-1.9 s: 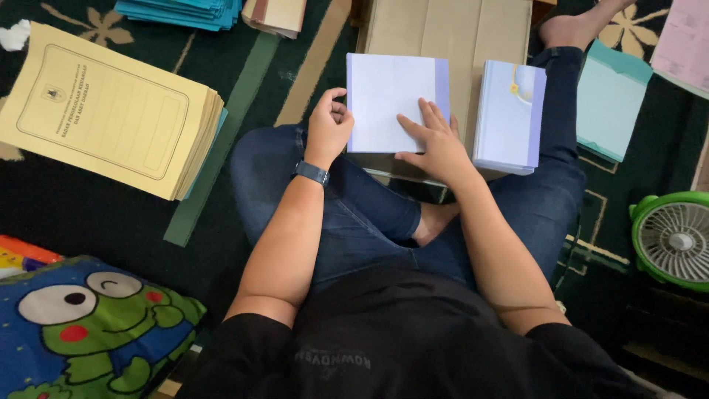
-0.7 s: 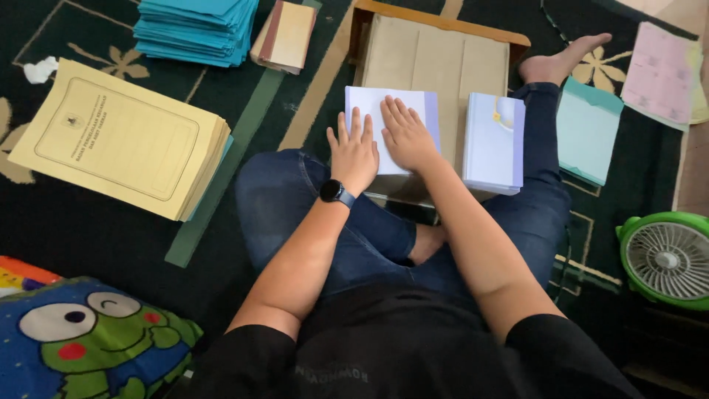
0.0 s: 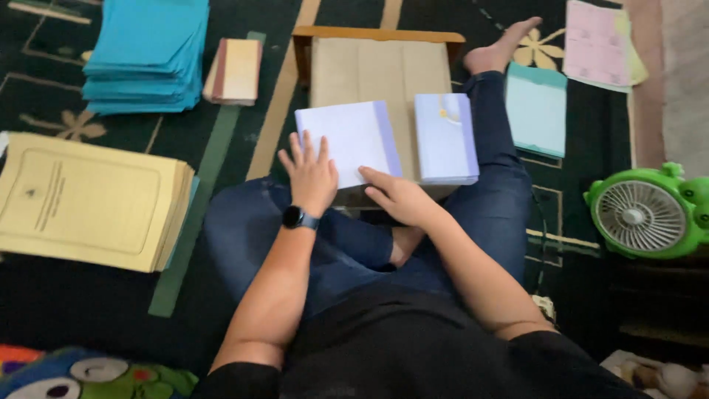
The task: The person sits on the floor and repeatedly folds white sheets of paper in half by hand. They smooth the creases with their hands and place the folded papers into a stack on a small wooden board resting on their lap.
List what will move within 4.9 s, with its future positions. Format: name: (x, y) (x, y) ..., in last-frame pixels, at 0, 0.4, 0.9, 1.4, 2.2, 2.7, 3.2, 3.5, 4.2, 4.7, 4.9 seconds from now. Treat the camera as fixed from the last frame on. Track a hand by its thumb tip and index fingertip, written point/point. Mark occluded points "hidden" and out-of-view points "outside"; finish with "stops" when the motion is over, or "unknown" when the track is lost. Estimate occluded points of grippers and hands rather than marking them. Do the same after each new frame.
lavender-edged folding card: (445, 136) (448, 133) (450, 130) (436, 120) (352, 140) stops
left hand: (331, 164)/(324, 140) (446, 158)/(443, 143) (468, 164)/(456, 141) (396, 150)/(396, 162) (309, 151)/(300, 140) (309, 154)/(297, 138) (310, 155)/(299, 138) (311, 155)/(300, 138) (312, 151)/(292, 129) stops
right hand: (366, 189)/(359, 169) (472, 147)/(476, 149) (471, 147)/(475, 150) (478, 145)/(488, 139) (391, 144)/(402, 120) (388, 148)/(398, 124) (387, 151)/(396, 125) (364, 162)/(360, 143) (348, 160)/(338, 141) (343, 149)/(335, 126) (339, 144)/(333, 122)

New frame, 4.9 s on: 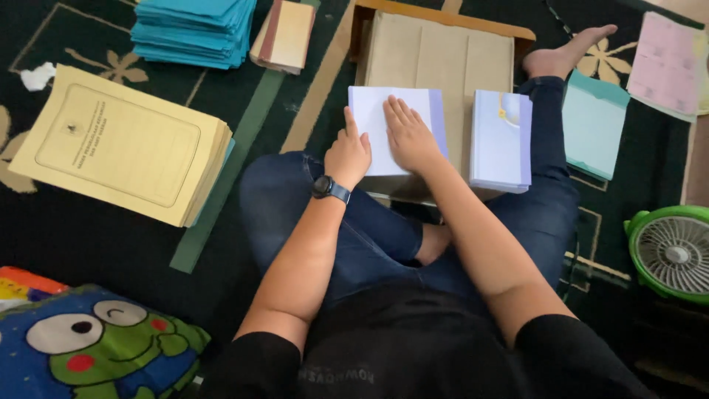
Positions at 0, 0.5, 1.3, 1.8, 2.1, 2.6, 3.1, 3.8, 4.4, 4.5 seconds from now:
lavender-edged folding card: (502, 139) (502, 139) (502, 139) (502, 139) (502, 139) (497, 136) (502, 136) (510, 133) (450, 105) (421, 111)
left hand: (366, 135)/(347, 108) (365, 135)/(347, 107) (392, 114)/(400, 93) (397, 147)/(398, 124) (459, 147)/(470, 138) (519, 164)/(497, 136) (515, 160)/(508, 131) (516, 124)/(495, 120) (416, 103)/(413, 99) (389, 108)/(383, 104)
right hand: (390, 129)/(386, 105) (407, 152)/(414, 127) (418, 156)/(437, 136) (420, 157)/(435, 137) (524, 136)/(524, 136) (520, 147)/(521, 156) (521, 148)/(525, 158) (534, 140)/(522, 132) (494, 144)/(503, 127) (470, 143)/(478, 125)

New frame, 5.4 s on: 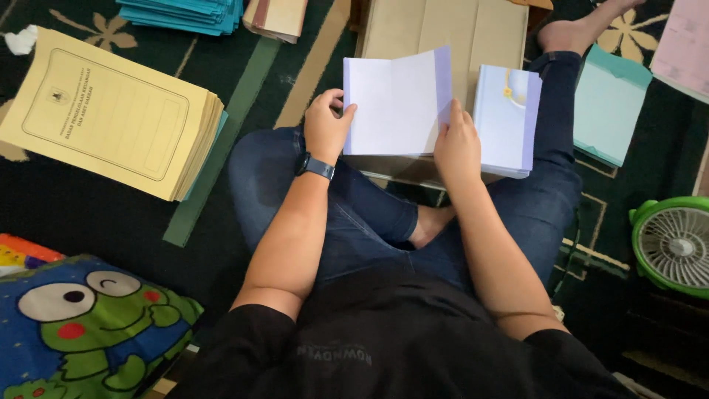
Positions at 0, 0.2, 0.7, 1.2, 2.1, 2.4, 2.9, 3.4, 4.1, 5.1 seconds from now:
lavender-edged folding card: (398, 104) (397, 105) (393, 107) (394, 106) (416, 102) (405, 97) (389, 111) (390, 110) (390, 111) (381, 112)
stack of unfolded white and lavender sheets: (395, 109) (395, 109) (395, 109) (394, 107) (415, 102) (405, 97) (389, 112) stops
left hand: (354, 105)/(342, 95) (353, 106)/(342, 95) (348, 105)/(342, 95) (353, 101)/(342, 87) (376, 104)/(362, 83) (368, 99)/(355, 82) (365, 111)/(346, 98) (365, 108)/(342, 96) (375, 119)/(373, 88) (521, 150)/(507, 111)
right hand: (447, 127)/(456, 102) (442, 130)/(456, 104) (415, 134)/(440, 100) (412, 138)/(439, 105) (447, 123)/(453, 103) (443, 111)/(455, 85) (424, 126)/(435, 92) (373, 104)/(374, 74) (392, 140)/(410, 109) (522, 140)/(527, 146)

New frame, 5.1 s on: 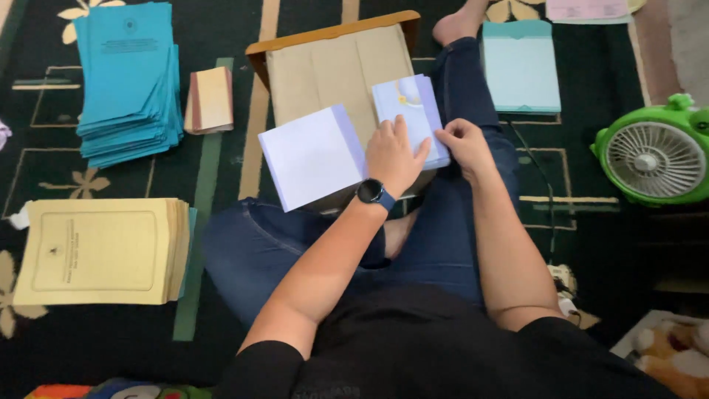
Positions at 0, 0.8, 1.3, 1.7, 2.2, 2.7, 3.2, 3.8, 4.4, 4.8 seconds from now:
lavender-edged folding card: (409, 122) (383, 122) (334, 115) (315, 147) stops
left hand: (425, 144)/(398, 117) (371, 141)/(366, 145) (293, 162)/(284, 149) (274, 174)/(261, 161) (270, 176)/(265, 165) (268, 177)/(267, 168) (270, 178)/(268, 169) (274, 177)/(270, 163) (292, 174)/(284, 154) (295, 169)/(286, 149)
right hand: (435, 132)/(441, 135) (437, 133)/(444, 133) (383, 126)/(383, 112) (352, 141)/(354, 118) (351, 148)/(354, 125) (349, 151)/(353, 127) (344, 160)/(354, 126) (321, 181)/(305, 160) (304, 153)/(291, 132) (330, 178)/(332, 151)

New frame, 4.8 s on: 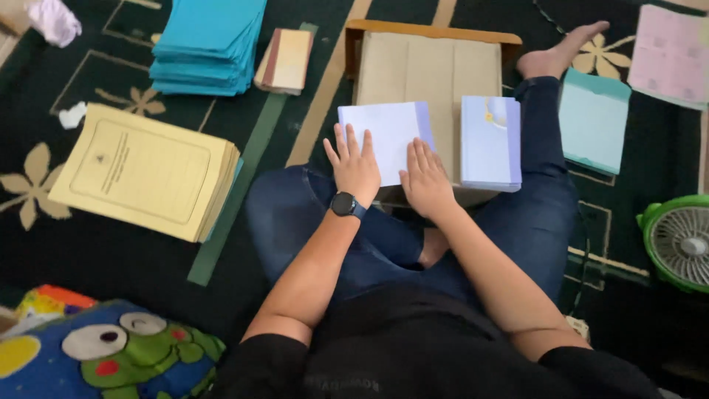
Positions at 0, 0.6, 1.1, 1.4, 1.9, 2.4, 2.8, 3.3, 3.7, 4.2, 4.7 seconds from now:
lavender-edged folding card: (491, 141) (491, 141) (491, 141) (491, 139) (488, 139) (468, 130) (436, 117) (391, 142) stops
left hand: (371, 154)/(368, 133) (386, 159)/(388, 139) (408, 150)/(406, 150) (508, 156)/(492, 145) (509, 165)/(491, 148) (440, 153)/(446, 143) (376, 158)/(377, 142) (350, 155)/(343, 143) stops
right hand: (401, 172)/(409, 147) (407, 173)/(416, 149) (504, 158)/(506, 160) (513, 163)/(515, 162) (511, 162)/(511, 163) (521, 152)/(526, 153) (472, 142)/(478, 126) (429, 150)/(442, 126) (428, 151)/(442, 129) stops

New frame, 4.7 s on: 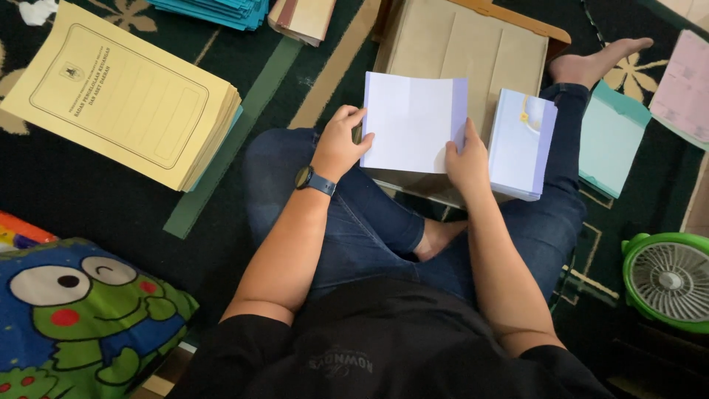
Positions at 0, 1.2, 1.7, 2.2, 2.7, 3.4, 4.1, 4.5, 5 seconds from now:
lavender-edged folding card: (414, 123) (412, 123) (410, 123) (408, 124) (408, 124) (408, 124) (408, 124) (413, 122) (424, 70)
stack of unfolded white and lavender sheets: (413, 124) (412, 124) (410, 124) (407, 125) (407, 125) (407, 125) (407, 125) (412, 123) (423, 71)
stack of folded lavender cards: (521, 144) (521, 144) (521, 144) (521, 144) (521, 144) (521, 144) (521, 144) (521, 144) (538, 92)
small beige cushioned wooden stool: (459, 93) (459, 93) (459, 93) (459, 93) (459, 93) (459, 93) (459, 93) (460, 94) (466, 51)
left hand: (371, 132)/(364, 111) (388, 131)/(387, 103) (388, 131)/(388, 103) (388, 131)/(387, 102) (388, 131)/(388, 102) (388, 132)/(387, 103) (420, 160)/(389, 103) (411, 181)/(396, 112) (413, 117)/(403, 65)
right hand: (453, 142)/(471, 120) (404, 153)/(402, 126) (408, 126)/(406, 93) (414, 130)/(439, 104) (415, 131)/(441, 106) (416, 132)/(443, 106) (561, 187)/(563, 180) (503, 200)/(579, 176) (511, 148)/(577, 120)

